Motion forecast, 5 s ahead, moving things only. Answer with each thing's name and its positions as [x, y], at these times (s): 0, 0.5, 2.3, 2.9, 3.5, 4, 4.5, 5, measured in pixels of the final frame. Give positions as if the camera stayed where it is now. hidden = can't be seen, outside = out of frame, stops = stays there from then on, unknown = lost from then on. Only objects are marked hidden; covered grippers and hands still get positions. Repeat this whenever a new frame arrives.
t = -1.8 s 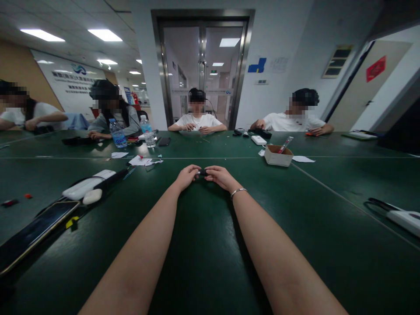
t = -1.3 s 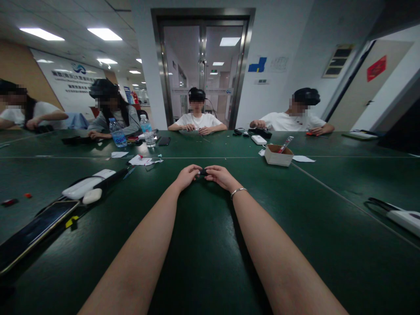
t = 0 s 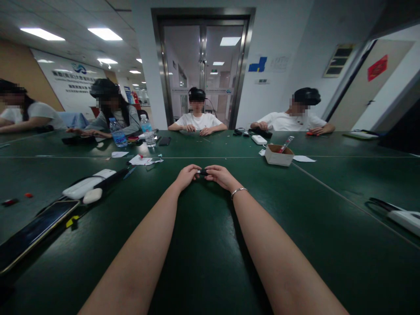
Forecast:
small black gadget with a metal end: [203, 172] [203, 172] hidden [189, 178] [200, 173] stops

